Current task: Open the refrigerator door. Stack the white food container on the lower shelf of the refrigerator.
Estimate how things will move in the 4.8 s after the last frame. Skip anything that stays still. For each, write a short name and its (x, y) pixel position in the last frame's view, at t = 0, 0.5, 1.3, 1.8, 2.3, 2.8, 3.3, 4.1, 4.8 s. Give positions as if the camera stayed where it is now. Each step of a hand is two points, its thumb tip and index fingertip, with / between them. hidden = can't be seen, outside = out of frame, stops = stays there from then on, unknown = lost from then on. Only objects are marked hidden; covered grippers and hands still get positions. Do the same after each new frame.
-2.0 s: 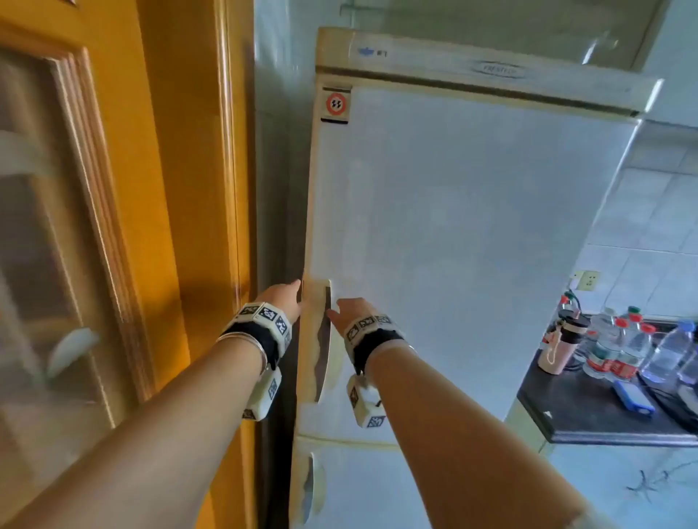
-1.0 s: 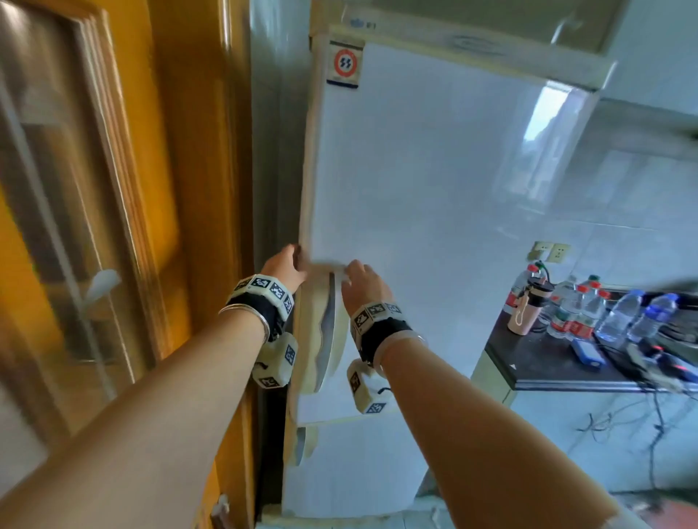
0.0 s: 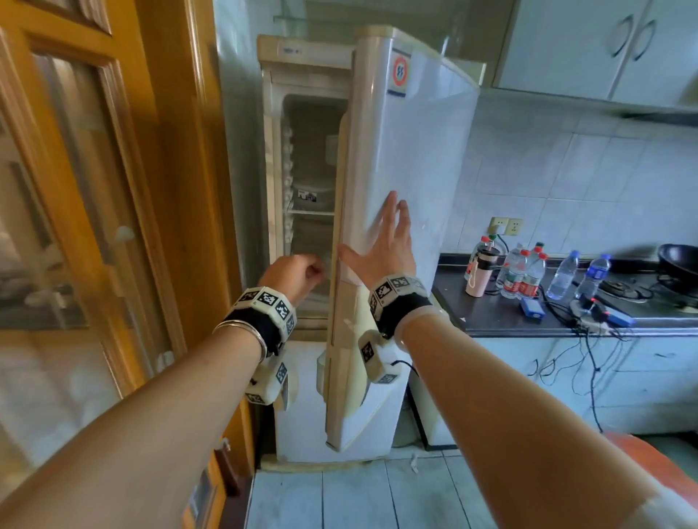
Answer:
white upper refrigerator door: (398, 235) (471, 254) (537, 258) (545, 256) (422, 166) stops
left hand: (324, 272)/(325, 271) (374, 321)/(365, 300) (401, 334)/(397, 332) (394, 314)/(393, 305) (328, 288)/(328, 281) (325, 245)/(324, 245) (318, 193)/(317, 198) (315, 185)/(312, 191) unknown
right hand: (340, 245)/(395, 192) (486, 280)/(525, 242) (671, 306)/outside (532, 282)/(543, 241) (384, 288)/(387, 284) (347, 248)/(350, 247) (341, 200)/(342, 200) (326, 185)/(329, 188) (335, 189)/(341, 191)

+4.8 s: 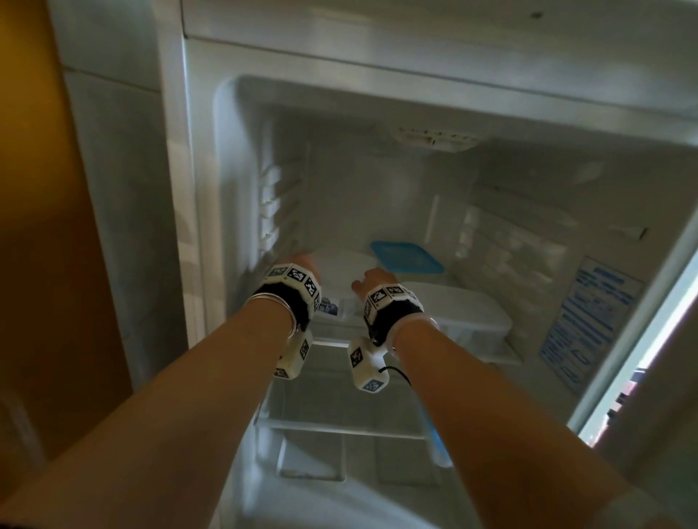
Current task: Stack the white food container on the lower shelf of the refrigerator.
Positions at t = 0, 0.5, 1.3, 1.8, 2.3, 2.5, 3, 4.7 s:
white food container with purple label: (337, 288) (327, 295) (306, 295) stops
white food container with orange label: (458, 317) (458, 317) (458, 317) (432, 311) (420, 309) (422, 309) (419, 313) (339, 272)
right hand: (359, 284)/(369, 282) (359, 292)/(365, 279) (442, 287)/(443, 286) (480, 303)/(481, 305) (453, 300)/(459, 289) (450, 297)/(460, 289) (448, 306)/(454, 313) (370, 264)/(368, 281)

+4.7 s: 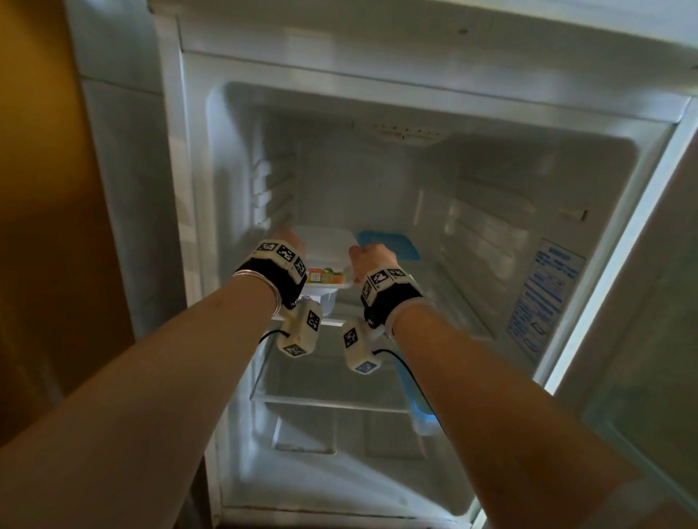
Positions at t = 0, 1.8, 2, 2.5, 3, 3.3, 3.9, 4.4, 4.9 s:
white food container with purple label: (320, 298) (334, 313) (333, 337) (308, 416) (300, 481) (307, 447) (306, 397) (302, 383) (307, 382)
white food container with orange label: (324, 256) (333, 259) (331, 276) (309, 340) (304, 406) (311, 383) (309, 356) (305, 347) (308, 347)
left hand: (296, 274)/(290, 250) (300, 248)/(291, 258) (296, 267)/(288, 276) (260, 336)/(261, 328) (253, 402)/(252, 395) (272, 372)/(272, 378) (288, 341)/(280, 347) (279, 323)/(276, 333) (289, 330)/(282, 333)
right hand: (352, 249)/(351, 265) (362, 247)/(373, 266) (353, 261)/(363, 285) (326, 329)/(344, 352) (321, 397)/(342, 421) (335, 378)/(347, 398) (326, 344)/(331, 358) (322, 330)/(333, 336) (319, 330)/(336, 331)

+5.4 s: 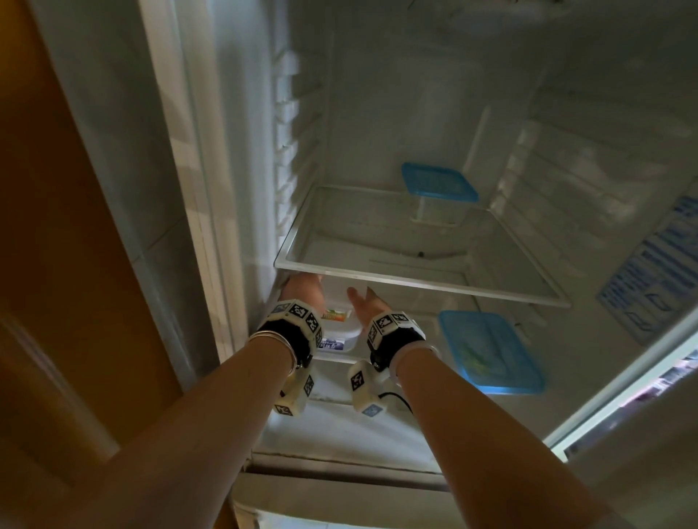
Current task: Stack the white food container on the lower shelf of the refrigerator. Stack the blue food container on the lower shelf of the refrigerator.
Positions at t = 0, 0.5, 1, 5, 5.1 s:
white food container with purple label: (334, 338) (336, 337) (307, 329) stops
white food container with orange label: (336, 300) (337, 302) (322, 296) stops
clear food container with blue lid: (438, 192) (438, 192) (438, 192) hidden (452, 303)
left hand: (313, 282)/(310, 274) (319, 285)/(319, 276) (329, 307)/(332, 299) unknown
right hand: (347, 284)/(365, 288) (350, 289)/(368, 294) (362, 319)/(386, 312) unknown

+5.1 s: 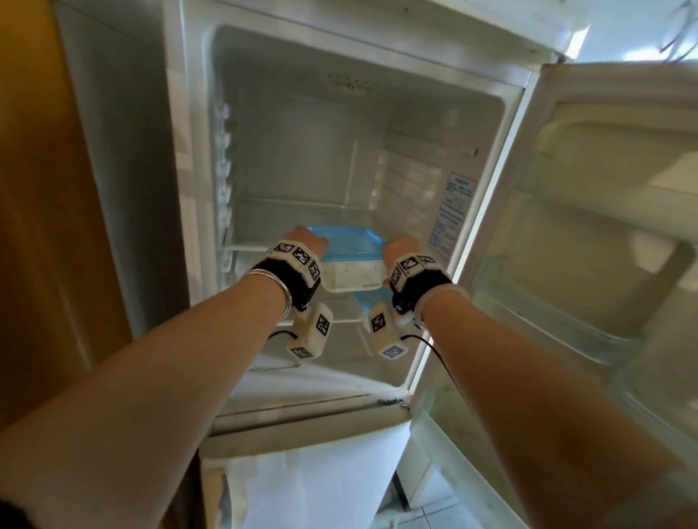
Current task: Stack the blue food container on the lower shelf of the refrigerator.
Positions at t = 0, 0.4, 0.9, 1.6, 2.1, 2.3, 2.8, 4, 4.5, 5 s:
clear food container with blue lid: (350, 256) (346, 303) (327, 284) (323, 274) (323, 273) (322, 273) (321, 268) (327, 268) stops
left hand: (324, 242)/(317, 248) (321, 287)/(314, 291) (297, 294)/(298, 303) (313, 294)/(301, 298) (312, 292)/(297, 286) (309, 296)/(299, 287) (299, 290)/(301, 282) (300, 291)/(306, 294) (334, 288)/(335, 287) (384, 311)/(368, 297)
right hand: (381, 265)/(387, 260) (377, 296)/(380, 295) (358, 295)/(363, 290) (342, 289)/(347, 286) (331, 290)/(340, 288) (329, 297)/(336, 290) (333, 292)/(331, 284) (337, 296)/(332, 299) (368, 288)/(372, 286) (389, 303)/(396, 300)

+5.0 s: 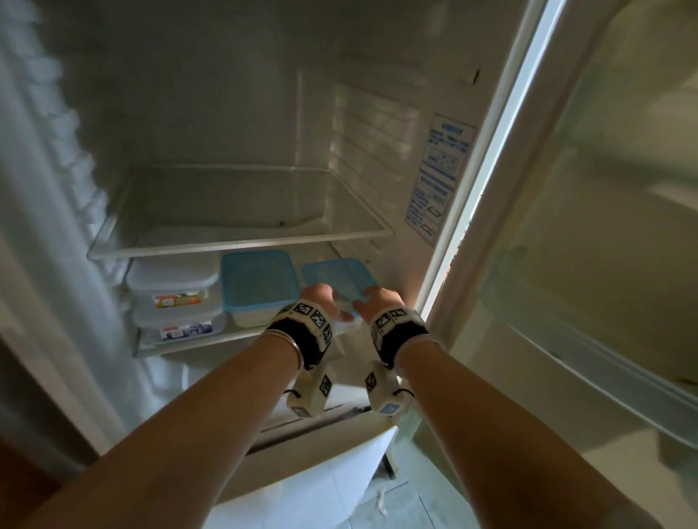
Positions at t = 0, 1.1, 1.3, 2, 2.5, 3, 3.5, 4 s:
clear food container with blue lid: (344, 290) (334, 269) (333, 269) (301, 251) (258, 261) (251, 261) stops
left hand: (351, 315)/(331, 294) (328, 290)/(322, 270) (324, 285)/(320, 262) (300, 273)/(294, 254) (252, 287)/(251, 262) (241, 287)/(243, 262) (243, 288)/(242, 262) (192, 288)/(195, 272)
right hand: (357, 301)/(367, 293) (354, 280)/(362, 268) (359, 277)/(359, 266) (342, 254)/(331, 248) (294, 264)/(294, 257) (290, 264)/(291, 257) (293, 262)/(292, 256) (286, 263)/(292, 256)

